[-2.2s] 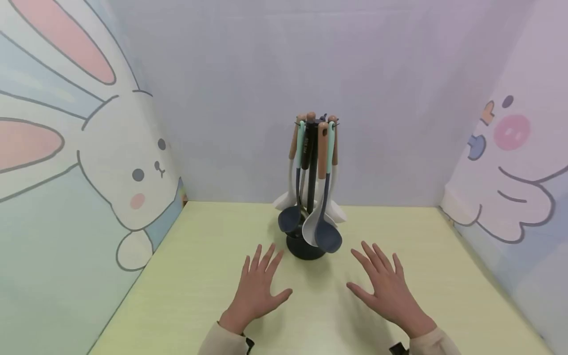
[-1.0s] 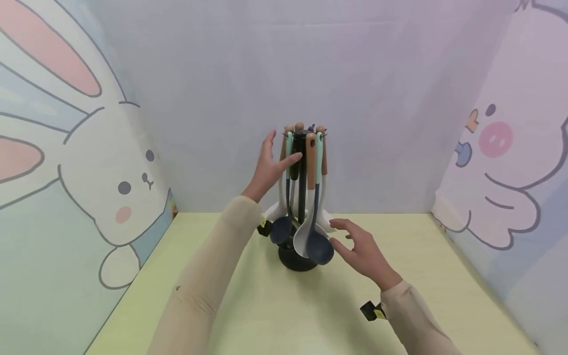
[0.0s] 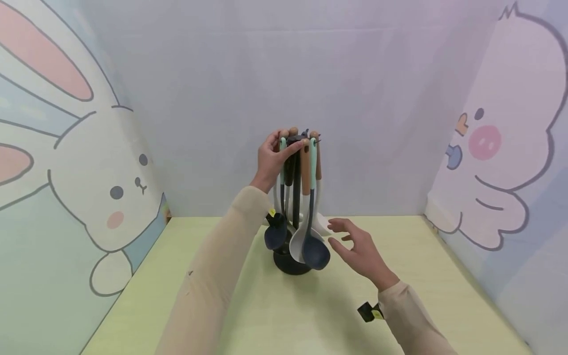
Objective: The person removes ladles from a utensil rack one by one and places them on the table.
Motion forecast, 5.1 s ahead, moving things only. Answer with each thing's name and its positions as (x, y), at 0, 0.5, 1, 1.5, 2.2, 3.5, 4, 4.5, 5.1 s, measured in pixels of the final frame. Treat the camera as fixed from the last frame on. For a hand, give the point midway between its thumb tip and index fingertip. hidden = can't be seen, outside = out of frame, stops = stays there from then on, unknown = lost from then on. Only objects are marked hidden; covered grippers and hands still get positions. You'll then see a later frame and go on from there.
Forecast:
black utensil rack: (296, 205) (294, 207) (291, 216) (289, 229) (288, 253) (279, 251) stops
dark ladle with mint handle: (311, 206) (312, 209) (314, 219) (315, 234) (315, 266) (305, 268) (305, 265) (311, 264) (328, 265)
white ladle with wooden handle: (319, 188) (319, 190) (320, 199) (321, 209) (328, 232) (318, 234) stops
left hand: (295, 136) (293, 139) (292, 145) (290, 156) (290, 176) (267, 175) stops
right hand: (331, 233) (331, 231) (326, 230) (319, 235) (316, 254) (303, 264) (303, 258) (308, 259) (325, 260)

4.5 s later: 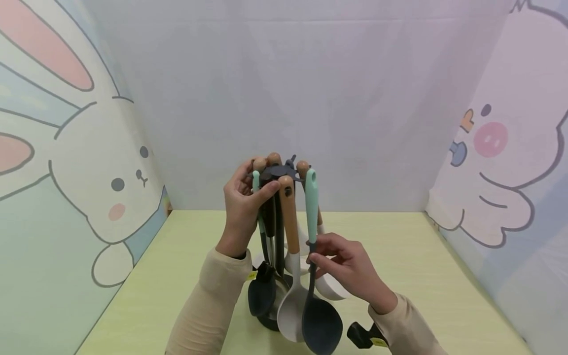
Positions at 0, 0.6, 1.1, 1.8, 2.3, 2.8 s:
dark ladle with mint handle: (312, 260) (329, 262) (353, 262) (375, 259) (387, 260) (401, 266)
right hand: (310, 255) (327, 256) (352, 254) (374, 245) (385, 245) (397, 249)

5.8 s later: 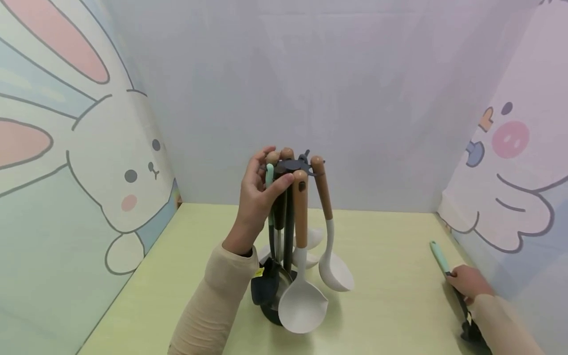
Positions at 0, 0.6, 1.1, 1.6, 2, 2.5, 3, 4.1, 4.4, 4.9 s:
dark ladle with mint handle: hidden hidden hidden (461, 293) (468, 304) stops
white ladle with wooden handle: (329, 225) (331, 224) (331, 224) (331, 227) (332, 230) (330, 234) (330, 236) (329, 241) stops

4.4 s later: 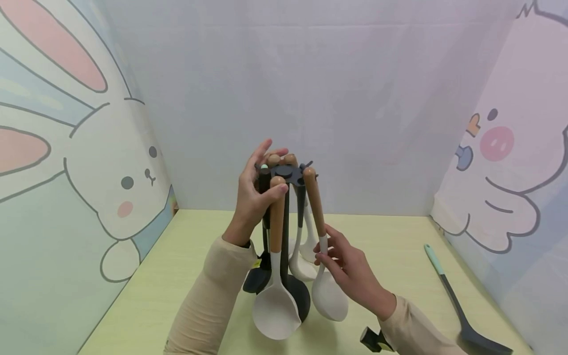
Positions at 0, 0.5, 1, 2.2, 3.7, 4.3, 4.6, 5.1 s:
white ladle with wooden handle: (323, 244) (322, 241) (325, 241) (336, 238) (373, 234) (388, 237) (396, 242) (407, 252)
right hand: (318, 245) (317, 243) (321, 244) (333, 242) (372, 229) (388, 230) (396, 234) (408, 244)

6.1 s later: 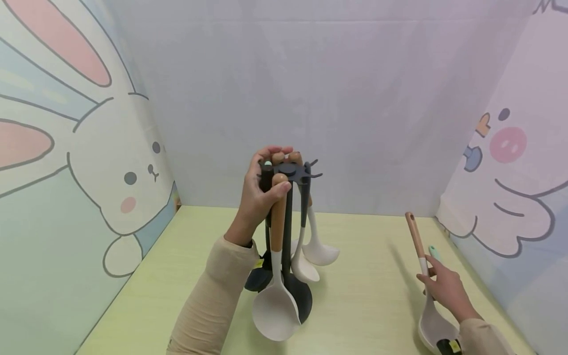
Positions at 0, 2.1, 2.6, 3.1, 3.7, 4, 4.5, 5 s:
white ladle with wooden handle: (426, 280) hidden (428, 296) stops
left hand: (284, 163) (287, 159) (286, 157) (294, 158) stops

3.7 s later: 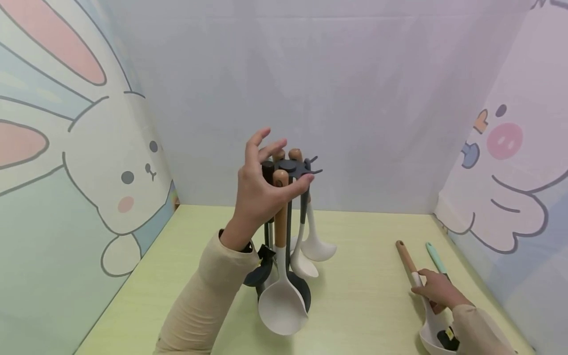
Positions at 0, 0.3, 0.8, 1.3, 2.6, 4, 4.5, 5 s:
white spoon with gray handle: (302, 225) (301, 225) (302, 227) (302, 230) (304, 231) (314, 235) (320, 232) (324, 231)
right hand: (421, 287) (421, 285) (417, 251) (373, 226) (302, 222) (310, 228) (317, 226) (321, 224)

